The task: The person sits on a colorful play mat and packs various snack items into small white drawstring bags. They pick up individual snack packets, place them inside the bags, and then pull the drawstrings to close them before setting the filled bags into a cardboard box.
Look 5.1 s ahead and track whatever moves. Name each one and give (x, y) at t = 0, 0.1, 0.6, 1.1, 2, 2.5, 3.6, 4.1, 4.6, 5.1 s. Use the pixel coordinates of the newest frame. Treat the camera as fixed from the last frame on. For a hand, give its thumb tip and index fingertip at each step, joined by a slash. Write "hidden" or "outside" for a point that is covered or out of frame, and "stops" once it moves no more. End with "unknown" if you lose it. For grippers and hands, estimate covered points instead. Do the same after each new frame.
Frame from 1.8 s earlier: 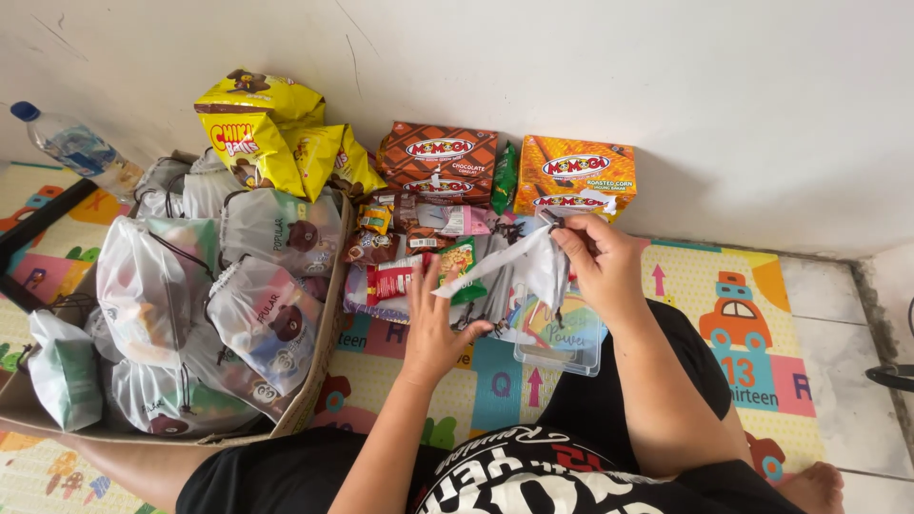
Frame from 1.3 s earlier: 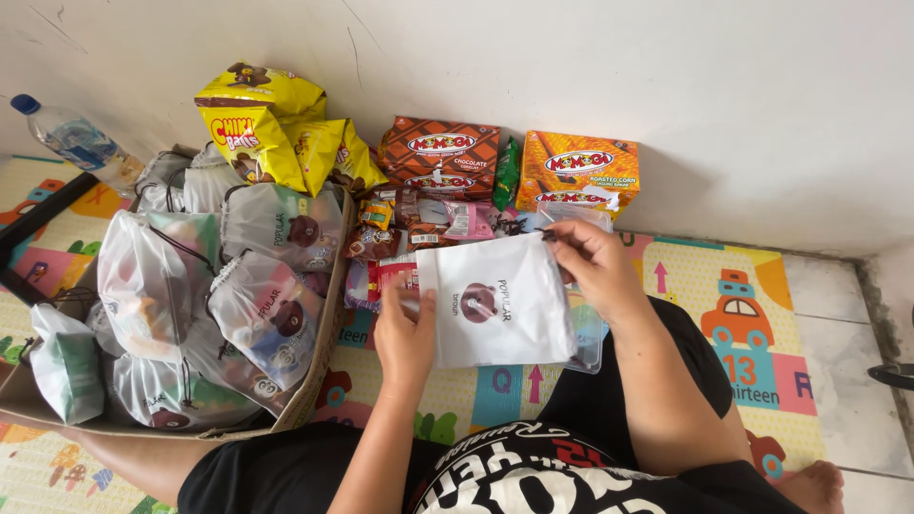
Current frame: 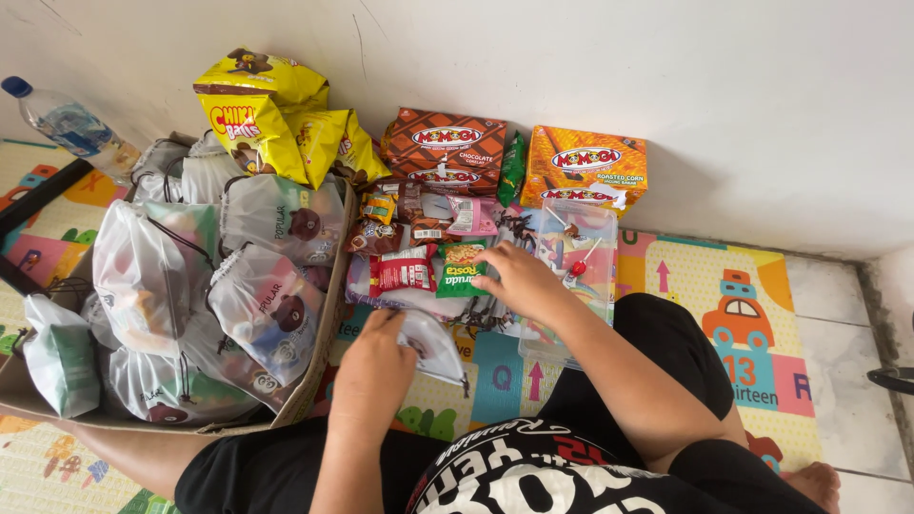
white drawstring bag with bear print: (426, 343) (410, 340) (395, 333) (433, 292) (435, 227) (444, 245) (484, 278) (487, 307) (465, 261) (476, 259)
green Garuda Rosta snack packet: (461, 267) (460, 267) (464, 261) (523, 225) (485, 269) (457, 263) (470, 288) (469, 321) (460, 290) (480, 288)
left hand: (401, 350)/(402, 320) (379, 347)/(378, 316) (361, 342)/(360, 307) (405, 302)/(408, 265) (439, 276)/(441, 241) (507, 299)/(512, 270) (420, 252)/(433, 258) (453, 267)/(462, 273) (396, 247)/(413, 252) (464, 284)/(459, 263)
right hand: (475, 283)/(476, 263) (465, 283)/(476, 252) (463, 286)/(475, 228) (539, 229)/(558, 183) (506, 290)/(513, 278) (497, 295)/(493, 294) (518, 290)/(516, 261) (502, 313)/(496, 288) (560, 264)/(536, 216) (535, 248)/(541, 244)

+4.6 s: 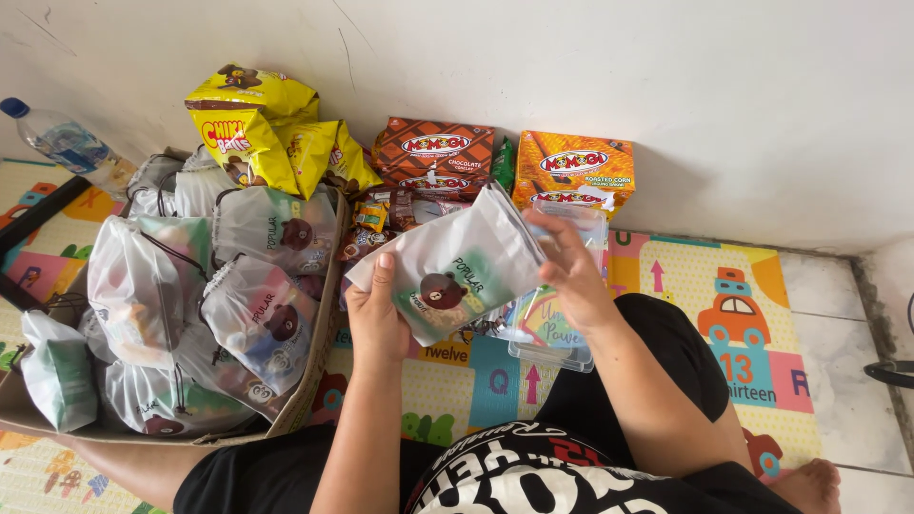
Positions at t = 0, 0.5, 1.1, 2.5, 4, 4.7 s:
white drawstring bag with bear print: (454, 266) (466, 263) (471, 259) (365, 255) (349, 256) (359, 264)
green Garuda Rosta snack packet: (448, 294) (469, 291) (476, 285) (383, 280) (363, 281) (375, 286)
pink snack packet: (462, 220) (462, 220) (462, 220) (462, 220) (472, 233) (516, 203)
left hand: (385, 253)/(403, 258) (455, 288)/(450, 268) (461, 276)/(447, 258) (368, 286)/(348, 266) (347, 288)/(326, 267) (360, 291)/(341, 269)
right hand: (546, 265)/(524, 219) (524, 251)/(530, 246) (505, 262)/(509, 236) (545, 218)/(534, 211) (475, 278)/(470, 247) (537, 194)/(533, 188)

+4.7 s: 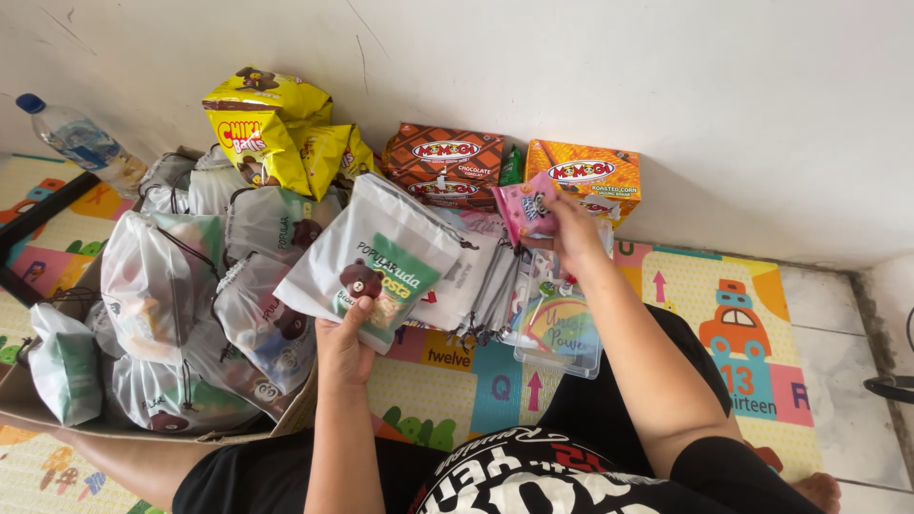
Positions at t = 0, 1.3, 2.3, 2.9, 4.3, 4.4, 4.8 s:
white drawstring bag with bear print: (371, 263) (453, 285) (470, 295) (467, 295) (472, 305) (473, 299) (473, 295)
green Garuda Rosta snack packet: (386, 286) (432, 316) (474, 335) (472, 330) (477, 337) (478, 332) (478, 325)
pink snack packet: (527, 207) (493, 271) (452, 283) (446, 283) (448, 291) stops
left hand: (372, 289)/(352, 267) (444, 313)/(426, 292) (472, 314)/(436, 271) (466, 315)/(412, 250) (471, 315)/(429, 253) (468, 314)/(428, 255) (468, 308)/(443, 282)
right hand: (546, 200)/(541, 194) (519, 268)/(525, 255) (511, 277)/(499, 288) (518, 283)/(510, 277) (503, 306)/(495, 297) (508, 296)/(504, 295) (530, 263)/(528, 246)

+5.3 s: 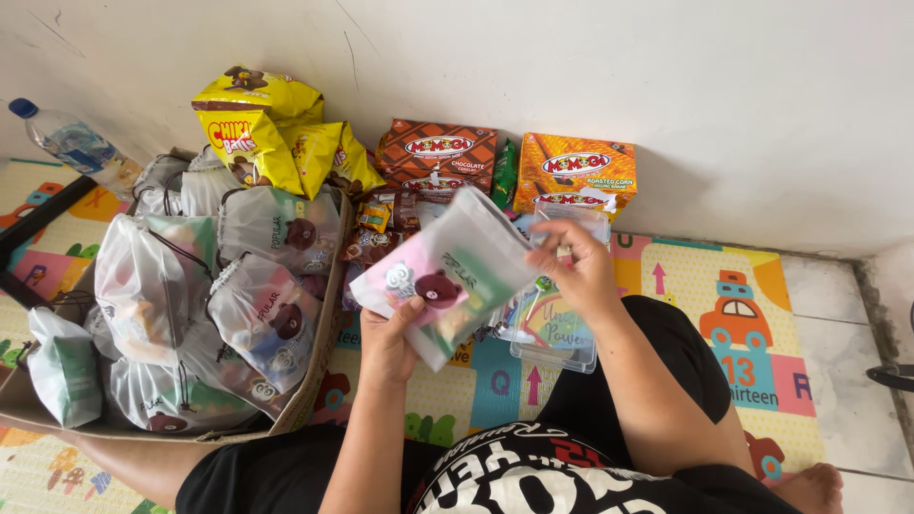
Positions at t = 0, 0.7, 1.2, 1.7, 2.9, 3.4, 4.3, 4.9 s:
white drawstring bag with bear print: (448, 274) (463, 256) (476, 263) (468, 271) (306, 261) (362, 272) (436, 297) (434, 283)
green Garuda Rosta snack packet: (460, 303) (441, 256) (455, 283) (448, 290) (293, 291) (348, 295) (413, 312) (411, 301)
pink snack packet: (411, 277) (492, 285) (510, 290) (505, 283) (355, 253) (408, 270) (484, 310) (480, 292)
brown snack packet: (428, 242) (428, 242) (428, 242) (428, 242) (428, 242) (433, 245) (502, 268) (496, 254)
left hand: (430, 293)/(409, 274) (480, 327)/(490, 301) (480, 313)/(450, 275) (480, 323)/(460, 303) (347, 296)/(313, 279) (393, 314)/(367, 294) (446, 349)/(431, 317) (449, 323)/(434, 300)
right hand: (527, 253)/(533, 227) (486, 275)/(491, 250) (497, 288)/(498, 262) (478, 296)/(493, 253) (505, 249)/(501, 238) (445, 263)/(430, 232) (478, 282)/(476, 277) (477, 282)/(475, 251)

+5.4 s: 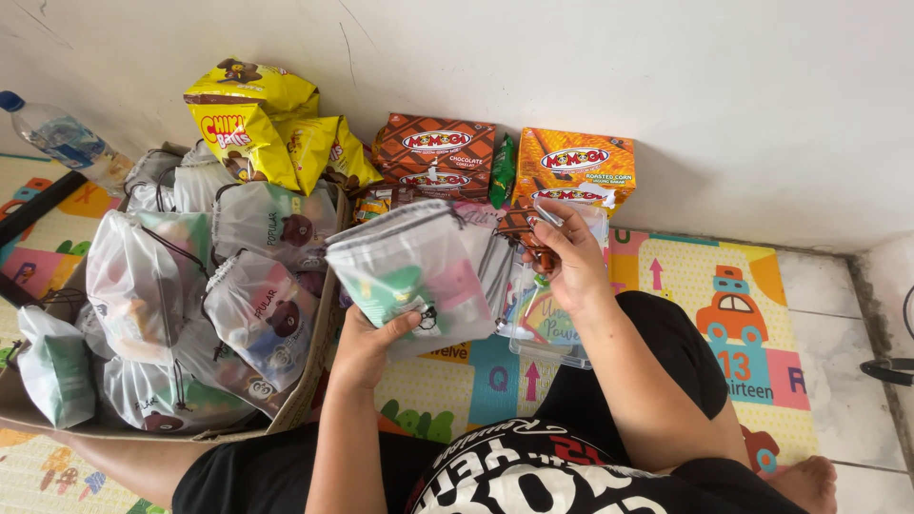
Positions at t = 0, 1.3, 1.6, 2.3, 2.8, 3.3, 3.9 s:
white drawstring bag with bear print: (411, 277) (463, 307) (455, 307) (466, 287) (458, 278) (447, 254) (452, 273)
green Garuda Rosta snack packet: (391, 296) (436, 298) (436, 292) (444, 285) (436, 281) (428, 268) (426, 298)
pink snack packet: (454, 283) (487, 339) (484, 336) (494, 325) hidden hidden hidden
brown snack packet: (530, 236) (500, 262) (496, 282) (500, 288) (487, 295) (478, 277) hidden
left hand: (430, 317)/(413, 294) (455, 333)/(438, 316) (454, 317)/(437, 304) (466, 324)/(443, 272) (457, 320)/(441, 286) (453, 303)/(430, 271) (474, 323)/(444, 289)
right hand: (536, 230)/(542, 204) (512, 265)/(506, 265) (495, 289)/(509, 267) (493, 268)/(524, 258) (490, 276)/(516, 254) (484, 273)/(504, 179) (466, 307)/(463, 279)

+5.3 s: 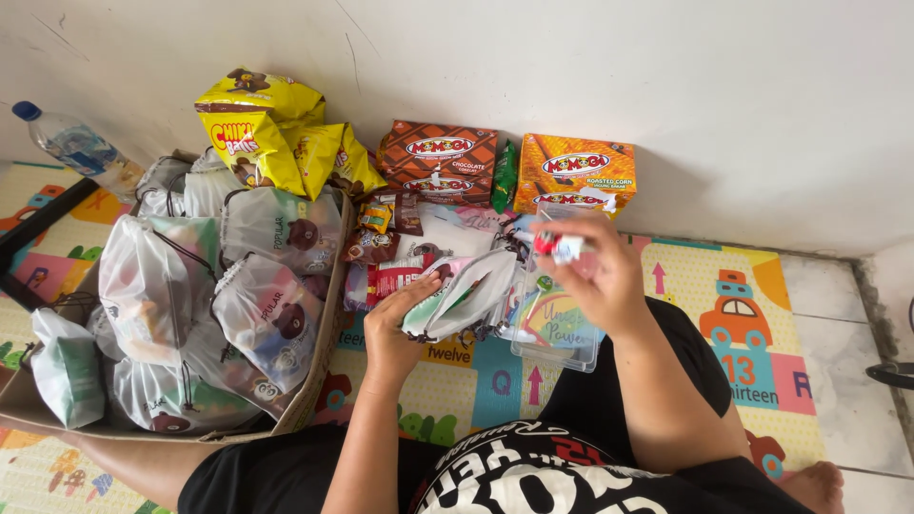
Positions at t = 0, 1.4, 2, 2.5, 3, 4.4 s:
white drawstring bag with bear print: (463, 296) (463, 280) (467, 287) (468, 280) (463, 285) (30, 395)
green Garuda Rosta snack packet: (457, 297) (434, 303) hidden hidden hidden hidden
left hand: (449, 310)/(439, 287) (476, 300)/(448, 289) (426, 270)/(429, 259) (366, 276)/(386, 270) (437, 301)/(406, 258) (54, 379)/(0, 423)
right hand: (533, 260)/(542, 228) (472, 305)/(479, 287) (491, 251)/(483, 242) (575, 214)/(547, 220) (468, 284)/(470, 264) (484, 281)/(475, 261)

